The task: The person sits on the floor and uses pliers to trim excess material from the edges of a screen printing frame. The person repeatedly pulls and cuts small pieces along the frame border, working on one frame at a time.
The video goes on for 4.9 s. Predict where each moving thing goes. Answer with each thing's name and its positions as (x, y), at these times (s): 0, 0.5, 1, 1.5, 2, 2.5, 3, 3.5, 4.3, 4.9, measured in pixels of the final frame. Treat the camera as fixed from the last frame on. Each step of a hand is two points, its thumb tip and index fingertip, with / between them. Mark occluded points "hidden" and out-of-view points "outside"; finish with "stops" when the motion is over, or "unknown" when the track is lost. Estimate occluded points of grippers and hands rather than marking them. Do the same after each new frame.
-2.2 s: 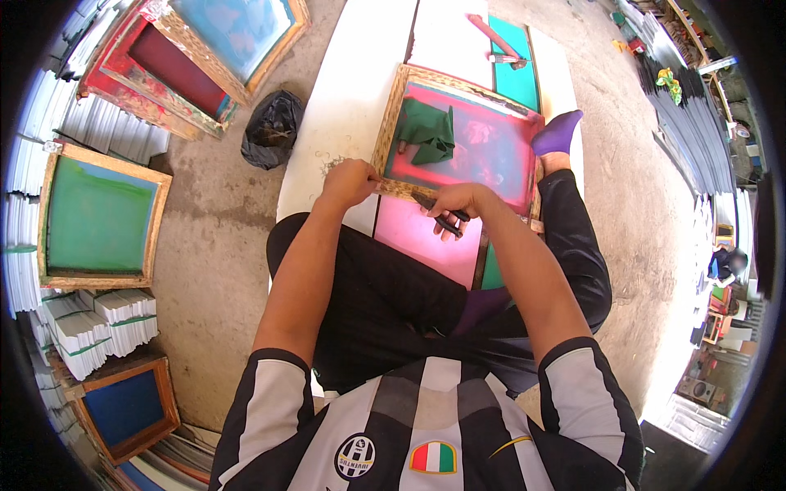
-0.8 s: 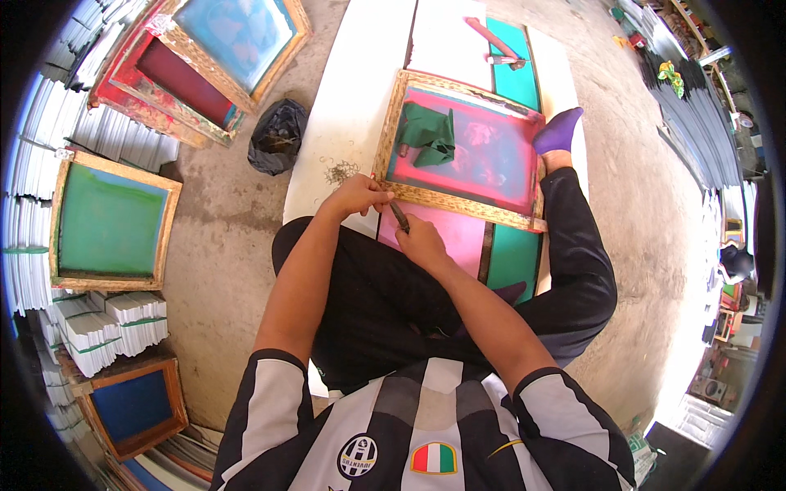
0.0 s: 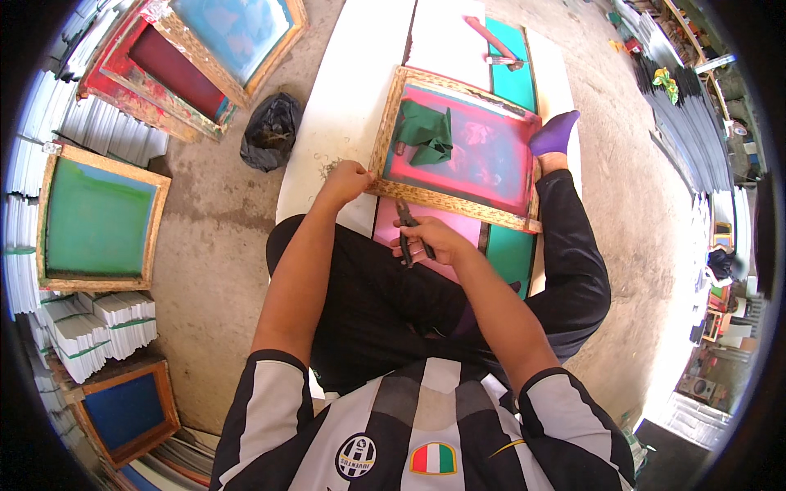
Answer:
black-handled pliers: (409, 227) (432, 215) (429, 216) (418, 215) (408, 224) (415, 223) (436, 220) (437, 215) (405, 224) (416, 223)
left hand: (373, 176)/(365, 184) (370, 177)/(361, 182) (332, 175)/(327, 171) (326, 175)/(320, 170) (390, 200)/(392, 197) (390, 193)/(390, 192) (340, 179)/(336, 179) (338, 179)/(332, 176) (385, 198)/(390, 195) (351, 179)/(349, 179)
right hand: (402, 228)/(395, 225) (424, 214)/(425, 225) (416, 216)/(426, 228) (413, 219)/(419, 223) (401, 230)/(407, 231) (408, 223)/(401, 229) (425, 216)/(425, 225) (425, 215)/(432, 225) (398, 228)/(406, 230) (406, 226)/(407, 227)

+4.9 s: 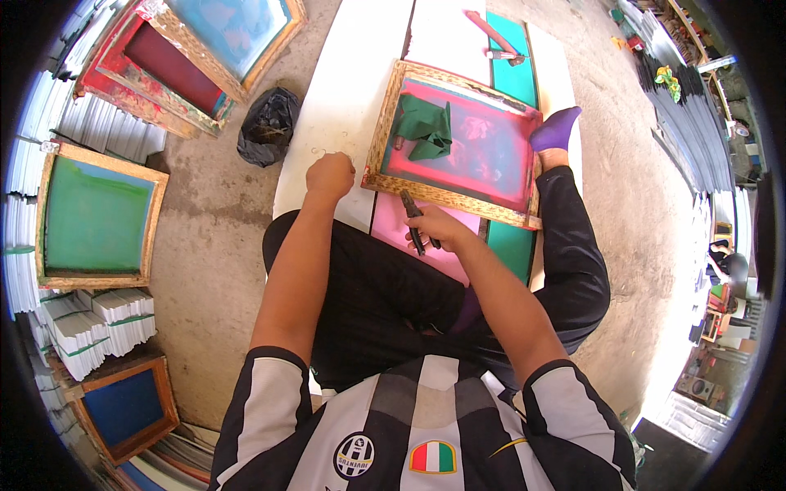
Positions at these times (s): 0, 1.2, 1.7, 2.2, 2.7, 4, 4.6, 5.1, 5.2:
black-handled pliers: (415, 218) (414, 214) (391, 217) (401, 224) (405, 223) (415, 204) (408, 217) stops
left hand: (350, 174)/(348, 173) (334, 170)/(327, 166) (386, 187)/(374, 196) (352, 168)/(338, 172) (351, 171)/(339, 176) (356, 169)/(343, 170) (358, 176)/(350, 172) (373, 193)/(374, 187) (371, 189)/(371, 184)
right hand: (404, 221)/(406, 222) (407, 217)/(418, 215) (381, 223)/(389, 235) (397, 211)/(386, 225) (396, 210)/(395, 225) (417, 212)/(421, 213) (403, 220)/(409, 219) (388, 223)/(387, 226) (394, 219)/(392, 224)

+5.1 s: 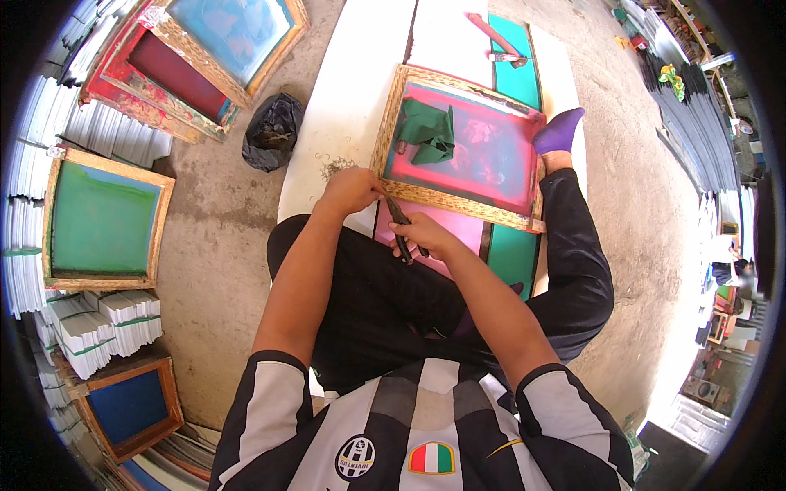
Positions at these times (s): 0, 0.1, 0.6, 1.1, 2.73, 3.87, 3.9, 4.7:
black-handled pliers: (402, 223) (407, 225) (417, 218) (410, 216) (433, 207) (418, 211) (416, 210) (393, 218)
left hand: (377, 197)/(378, 192) (375, 193)/(375, 188) (372, 190)/(371, 186) (344, 179)/(339, 175) (373, 181)/(370, 180) (351, 178)/(346, 178) (349, 178)/(344, 178) (384, 189)/(375, 196)
right hand: (391, 227)/(391, 230) (398, 223)/(395, 228) (409, 212)/(407, 224) (406, 220)/(415, 221) (416, 206)/(435, 218) (415, 216)/(420, 222) (414, 216)/(419, 222) (386, 223)/(397, 227)

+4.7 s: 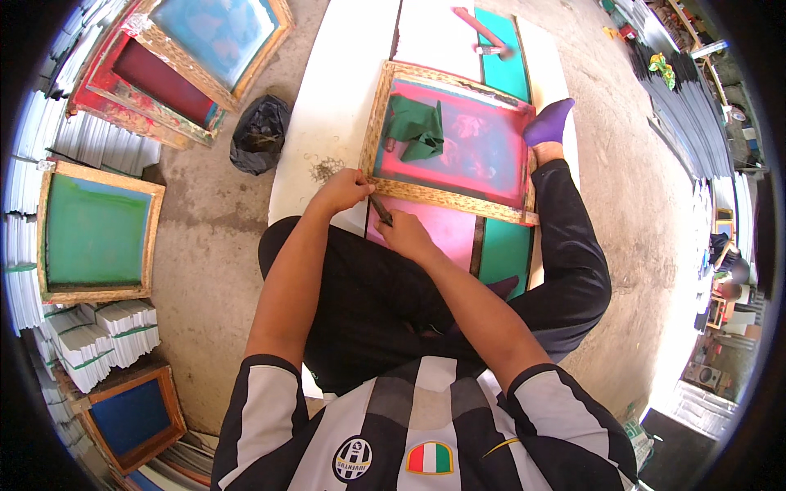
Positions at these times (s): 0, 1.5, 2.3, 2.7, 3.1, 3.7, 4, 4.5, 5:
black-handled pliers: (384, 216) (402, 217) (403, 214) (397, 214) (383, 216) (399, 220) (401, 214) (394, 220) (401, 217)
left hand: (374, 187)/(365, 195) (362, 178)/(351, 182) (363, 176)/(351, 183) (361, 174)/(348, 179) (375, 187)/(368, 195) (334, 175)/(320, 173) (339, 173)/(322, 174) (362, 183)/(352, 182) (360, 183)/(353, 183)
right hand: (377, 222)/(389, 225) (391, 214)/(395, 222) (393, 217)/(399, 222) (390, 219)/(400, 220) (375, 224)/(382, 228) (385, 216)/(388, 219) (393, 220)/(398, 221) (384, 225)/(388, 229) (386, 215)/(396, 224)

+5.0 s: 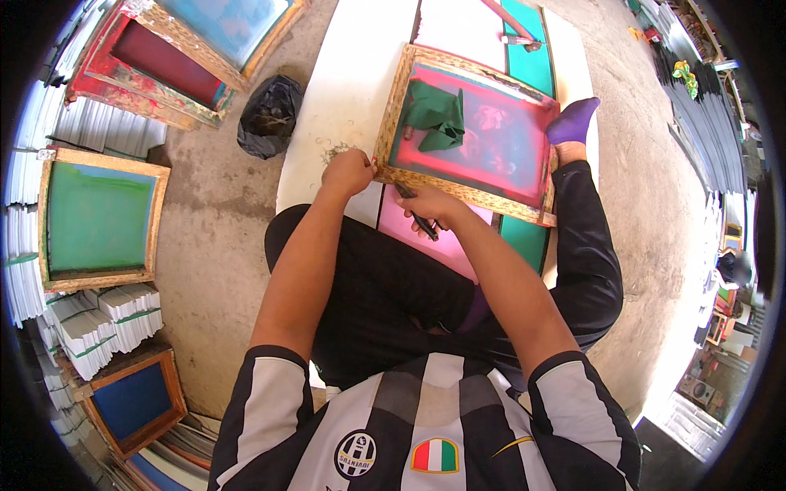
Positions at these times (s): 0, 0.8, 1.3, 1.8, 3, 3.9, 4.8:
left hand: (374, 170)/(366, 170) (370, 169)/(361, 170) (373, 170)/(367, 169) (372, 167)/(366, 164) (349, 167)/(348, 164) (345, 160)/(338, 156) (364, 171)/(362, 169)
right hand: (400, 205)/(409, 214) (401, 211)/(409, 216) (415, 206)/(424, 207) (418, 206)/(426, 200) (413, 196)/(427, 212) (407, 208)/(415, 205) (399, 205)/(402, 219)

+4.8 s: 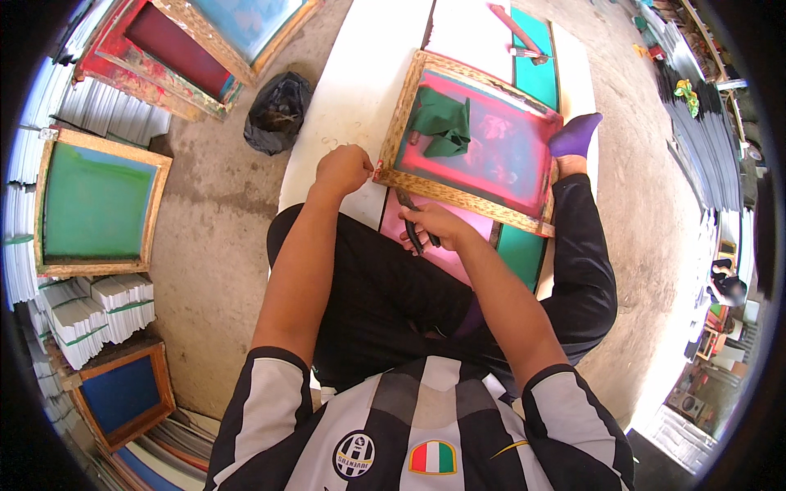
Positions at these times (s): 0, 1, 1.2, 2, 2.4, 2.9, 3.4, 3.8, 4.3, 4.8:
black-handled pliers: (411, 217) (412, 207) (411, 207) (410, 209) (413, 213) (412, 218) (421, 214) (428, 208) (418, 207) (395, 208)
left hand: (368, 173)/(366, 171) (345, 161)/(341, 158) (342, 159)/(339, 155) (382, 183)/(372, 171) (385, 188)/(371, 174) (388, 195)/(391, 190) (375, 174)/(369, 172) (379, 172)/(377, 169) (356, 163)/(350, 160) (369, 168)/(359, 169)
right hand: (402, 209)/(403, 223) (406, 213)/(419, 215) (406, 211)/(416, 216) (399, 211)/(400, 219) (403, 216)/(406, 228) (402, 221)/(408, 232) (412, 212)/(414, 216) (418, 203)/(420, 216) (410, 214)/(421, 222) (393, 214)/(405, 218)

